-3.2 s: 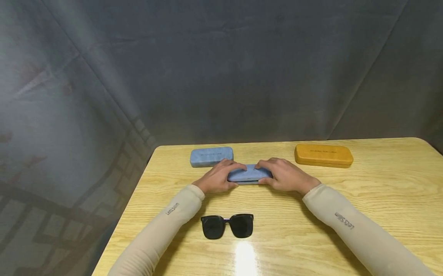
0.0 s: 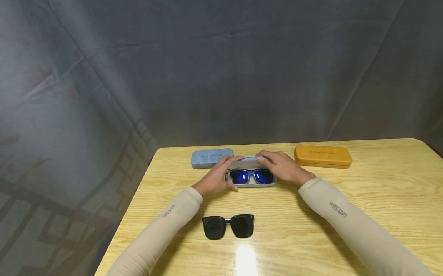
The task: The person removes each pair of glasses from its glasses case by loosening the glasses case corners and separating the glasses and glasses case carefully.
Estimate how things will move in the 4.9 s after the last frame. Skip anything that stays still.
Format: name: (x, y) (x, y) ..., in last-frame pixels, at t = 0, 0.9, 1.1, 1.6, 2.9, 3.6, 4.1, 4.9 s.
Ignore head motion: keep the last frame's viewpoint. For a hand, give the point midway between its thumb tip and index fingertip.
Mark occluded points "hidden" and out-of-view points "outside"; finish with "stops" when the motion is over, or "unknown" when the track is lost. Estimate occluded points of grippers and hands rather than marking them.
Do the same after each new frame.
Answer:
blue mirrored sunglasses: (251, 176) (251, 175) (252, 176) (253, 175) (255, 174) (255, 179) (258, 185) (258, 194)
right hand: (259, 159) (255, 173) (255, 173) (257, 172) (258, 172) (259, 175) (261, 181) (261, 191)

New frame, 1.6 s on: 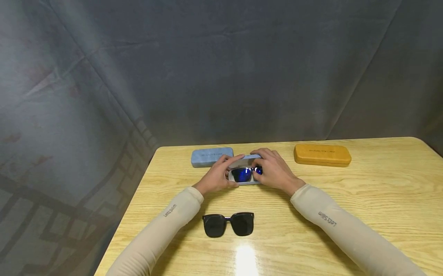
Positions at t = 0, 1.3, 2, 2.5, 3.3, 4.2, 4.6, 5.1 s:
blue mirrored sunglasses: (253, 174) (255, 173) (255, 178) (258, 183) (258, 192) (257, 200) stops
right hand: (257, 171) (258, 170) (259, 174) (261, 179) (261, 189) (259, 199) (258, 201) (260, 189)

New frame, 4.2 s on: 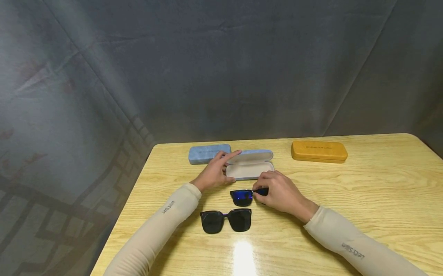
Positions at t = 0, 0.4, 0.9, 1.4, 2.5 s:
right hand: (257, 196) (255, 198) (258, 186) (261, 169) (258, 148)

